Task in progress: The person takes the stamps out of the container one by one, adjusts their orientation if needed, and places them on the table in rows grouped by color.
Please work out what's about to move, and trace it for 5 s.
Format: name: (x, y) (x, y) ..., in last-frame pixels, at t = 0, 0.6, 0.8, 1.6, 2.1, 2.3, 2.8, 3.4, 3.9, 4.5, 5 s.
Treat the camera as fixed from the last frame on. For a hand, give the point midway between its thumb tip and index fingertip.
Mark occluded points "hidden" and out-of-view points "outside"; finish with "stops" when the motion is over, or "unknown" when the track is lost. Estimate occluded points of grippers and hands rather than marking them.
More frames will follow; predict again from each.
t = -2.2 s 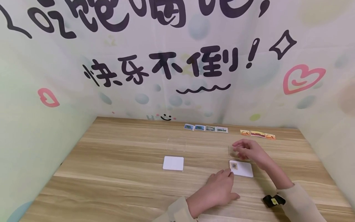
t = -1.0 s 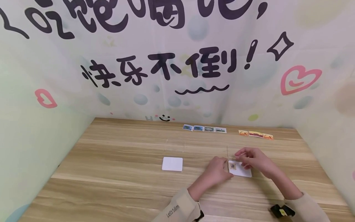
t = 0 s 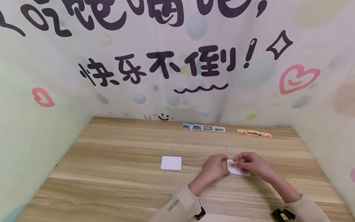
small beige stamp with brown picture: (232, 165) (232, 164) (232, 165) (233, 164) (232, 164) (233, 163) (233, 163) (233, 162) (234, 160) (235, 159) (236, 158)
right hand: (235, 163) (233, 165) (233, 165) (235, 163) (235, 163) (235, 163) (235, 162) (234, 161) (236, 159) (237, 157) (238, 157)

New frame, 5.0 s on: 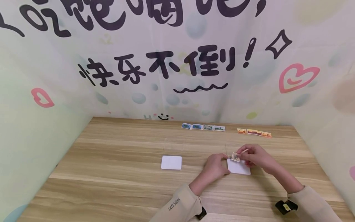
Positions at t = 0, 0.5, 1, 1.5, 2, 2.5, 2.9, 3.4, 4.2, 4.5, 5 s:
small beige stamp with brown picture: (236, 157) (236, 155) (237, 153) (237, 151) (237, 150) (238, 148) (238, 146) (238, 144) (238, 141) stops
right hand: (238, 156) (239, 154) (238, 152) (239, 151) (240, 149) (239, 146) (239, 144) (238, 142) (238, 139) stops

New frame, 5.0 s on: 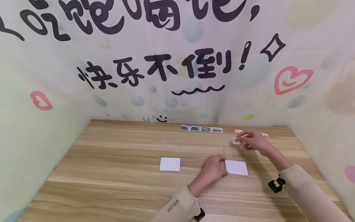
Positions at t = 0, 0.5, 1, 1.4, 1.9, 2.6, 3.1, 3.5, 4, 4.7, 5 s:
small beige stamp with brown picture: (236, 141) (236, 140) (236, 140) (236, 139) (235, 137) (235, 135) (235, 133) (234, 132) (234, 131) stops
right hand: (237, 138) (237, 138) (237, 137) (237, 136) (236, 135) (235, 133) (236, 131) (235, 130) (234, 129) stops

